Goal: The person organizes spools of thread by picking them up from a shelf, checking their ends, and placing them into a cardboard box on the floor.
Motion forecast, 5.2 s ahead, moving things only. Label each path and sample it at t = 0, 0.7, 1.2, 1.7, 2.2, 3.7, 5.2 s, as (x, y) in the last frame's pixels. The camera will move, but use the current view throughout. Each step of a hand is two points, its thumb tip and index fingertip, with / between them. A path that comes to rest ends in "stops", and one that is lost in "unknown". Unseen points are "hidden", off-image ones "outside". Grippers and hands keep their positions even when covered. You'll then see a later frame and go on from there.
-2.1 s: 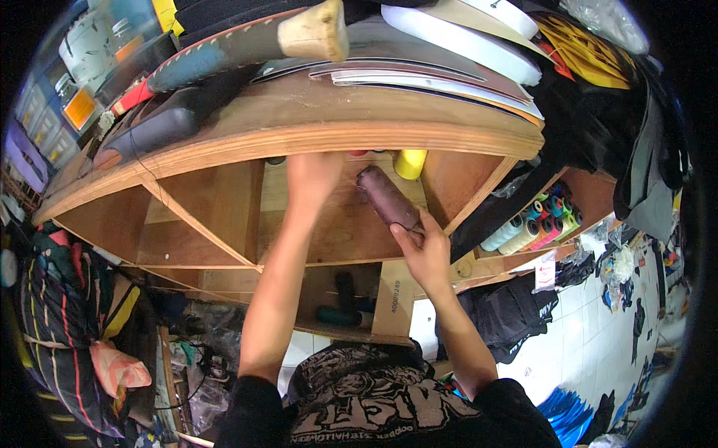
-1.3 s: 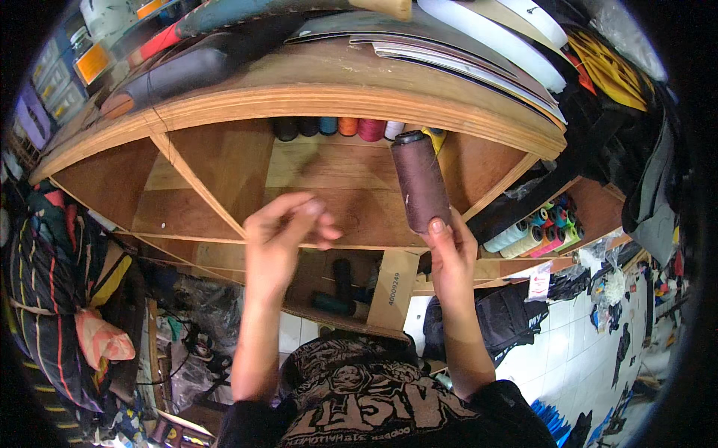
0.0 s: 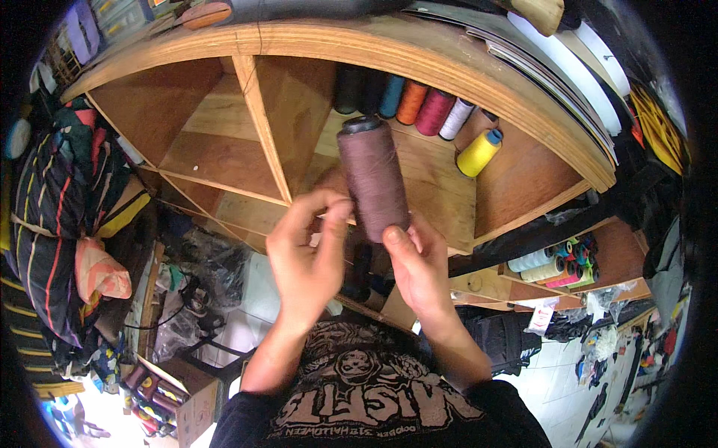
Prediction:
dark brown thread spool: (374, 179) (316, 229) (337, 225) (343, 237) (348, 238) (319, 263) (397, 237)
left hand: (339, 205)/(335, 200) (255, 240)/(270, 203) (281, 239)/(290, 196) (290, 274)/(326, 211) (345, 275)/(340, 214) (233, 268)/(298, 222) (386, 253)/(388, 205)
right hand: (387, 230)/(383, 193) (350, 261)/(361, 204) (377, 236)/(382, 223) (418, 198)/(401, 211) (361, 260)/(368, 228) (364, 213)/(352, 217) (381, 277)/(384, 233)

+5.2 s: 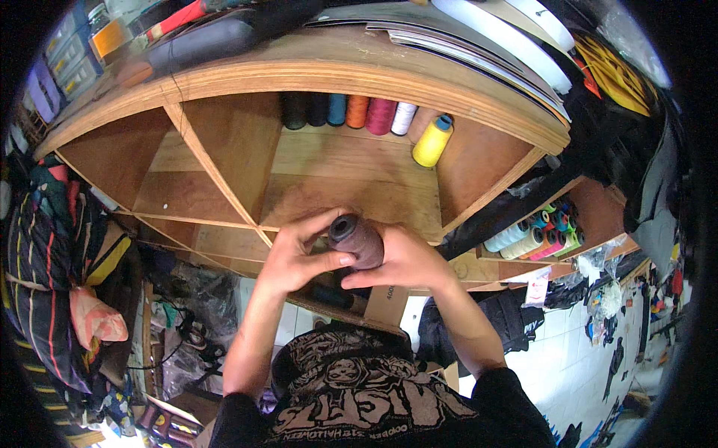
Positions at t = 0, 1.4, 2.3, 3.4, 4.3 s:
dark brown thread spool: (357, 241) (405, 130) stops
tan thread spool: hidden hidden hidden (334, 256) (308, 176)
light blue thread spool: hidden hidden hidden (389, 183) (398, 170)
left hand: (349, 259)/(345, 212) (383, 171)/(377, 175) (313, 258)/(312, 248) (339, 282)/(346, 261) (322, 189)/(298, 163)
right hand: (351, 282)/(349, 239) (342, 270)/(342, 261) (367, 287)/(358, 276) (377, 258)/(395, 172) (386, 193)/(405, 165)

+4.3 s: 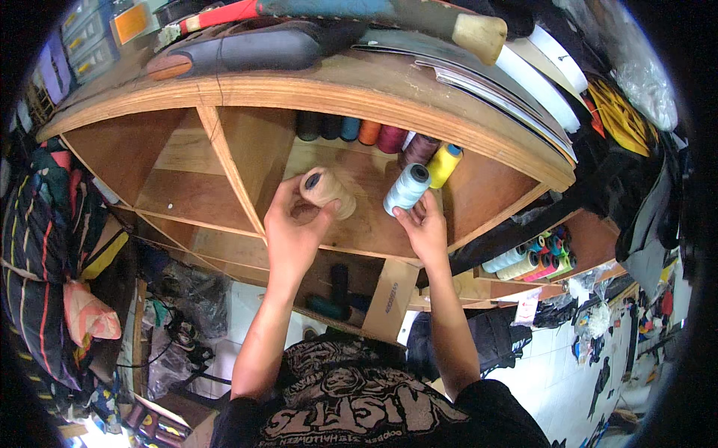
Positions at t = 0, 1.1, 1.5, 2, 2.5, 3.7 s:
tan thread spool: (328, 193) (397, 147) (393, 151) (393, 151) (393, 151) (404, 181)
light blue thread spool: (406, 189) (405, 188) (401, 186) (372, 167) (367, 150) (371, 149)
left hand: (336, 205)/(314, 177) (390, 159)/(380, 144) (370, 162)/(364, 148) (369, 190)/(350, 167) (369, 160)/(356, 138) (372, 162)/(355, 135)
right hand: (393, 212)/(412, 185) (393, 215)/(415, 193) (390, 213)/(411, 192) (378, 226)/(390, 199) (379, 226)/(386, 204) (420, 203)/(428, 184)

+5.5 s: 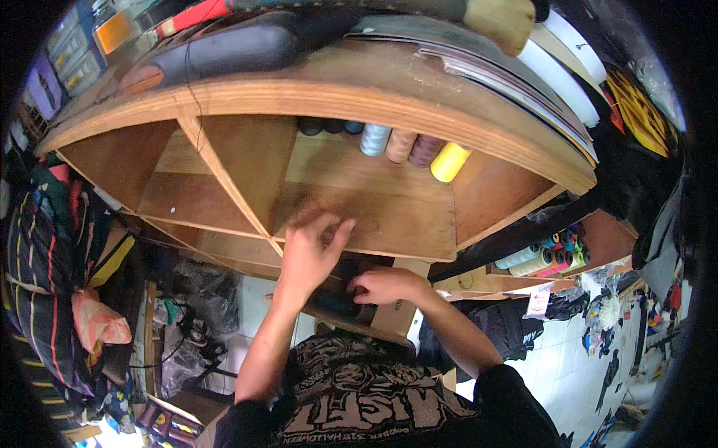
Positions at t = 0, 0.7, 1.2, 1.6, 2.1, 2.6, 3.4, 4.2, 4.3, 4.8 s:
teal thread spool: (334, 304) (338, 291) (342, 277) (302, 272) (283, 285) (268, 276) (313, 263) (314, 265) (319, 263) (320, 271)
cream thread spool: hidden hidden hidden hidden hidden (361, 243) (375, 208) stops
left hand: (344, 222)/(339, 216) (307, 287)/(309, 281) (294, 285)/(296, 261) (292, 287)/(289, 260) (273, 292)/(271, 268) (256, 288)/(255, 254) (307, 271)/(302, 244) (305, 263)/(310, 250) (309, 261)/(315, 249) (317, 268)/(320, 253)
right hand: (359, 296)/(353, 287) (313, 300)/(310, 288) (361, 316)/(376, 269) (352, 287)/(349, 275) (337, 302)/(339, 297) (395, 248)/(399, 242) (340, 295)/(342, 276) (425, 277)/(434, 281) (421, 281)/(433, 277) (354, 280)/(353, 268)

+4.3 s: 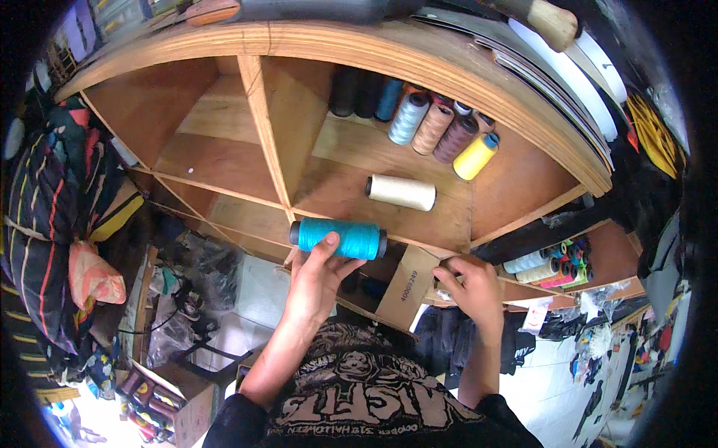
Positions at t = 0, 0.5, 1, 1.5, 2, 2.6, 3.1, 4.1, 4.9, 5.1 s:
teal thread spool: (339, 239) (340, 246) (340, 244) (360, 251) (359, 258) (357, 270) (368, 255) (376, 116) (389, 115) (389, 115)
left hand: (329, 235)/(335, 226) (338, 242)/(340, 230) (330, 239)/(342, 230) (349, 261)/(350, 231) (344, 277)/(344, 227) (341, 295)/(343, 225) (356, 274)/(349, 238) (378, 127)/(367, 105) (362, 163)/(371, 158) (376, 183)/(378, 164)
right hand: (435, 272)/(446, 269) (372, 259)/(375, 246) (410, 250)/(410, 248) (380, 285)/(391, 237) (373, 281)/(389, 240) (356, 292)/(372, 243) (369, 279)/(394, 247) (413, 209)/(417, 179) (426, 206)/(417, 194) (441, 203)/(401, 205)

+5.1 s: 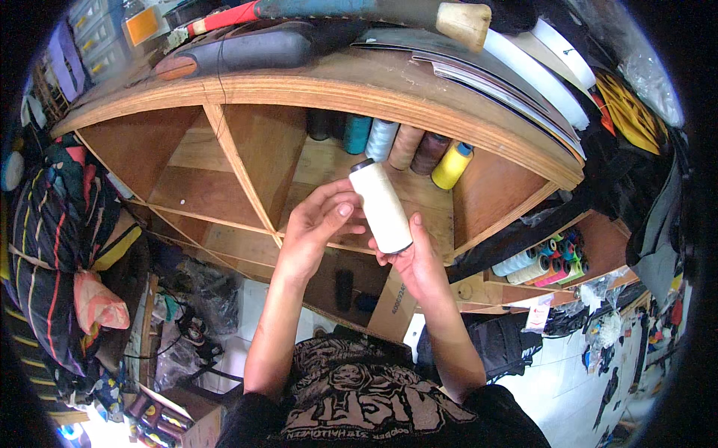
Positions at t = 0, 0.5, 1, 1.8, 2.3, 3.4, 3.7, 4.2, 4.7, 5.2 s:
cream thread spool: (380, 207) (357, 223) (345, 232) (340, 234) (335, 239) (344, 249) (343, 246) (334, 165) (334, 143) (327, 138)
left hand: (347, 204)/(352, 185) (351, 207)/(339, 189) (344, 213)/(325, 201) (331, 228)/(311, 204) (334, 239)/(306, 211) (321, 251)/(308, 214) (326, 246)/(311, 213) (340, 168)/(317, 142) (339, 133)/(327, 122) (325, 158)/(316, 139)
right hand: (418, 215)/(379, 221) (411, 228)/(378, 226) (383, 235)/(382, 232) (381, 218)/(370, 220) (374, 232)/(371, 228) (392, 257)/(388, 248) (387, 249)/(387, 245) (373, 259)/(369, 259) (335, 292)/(336, 285) (340, 292)/(340, 285)

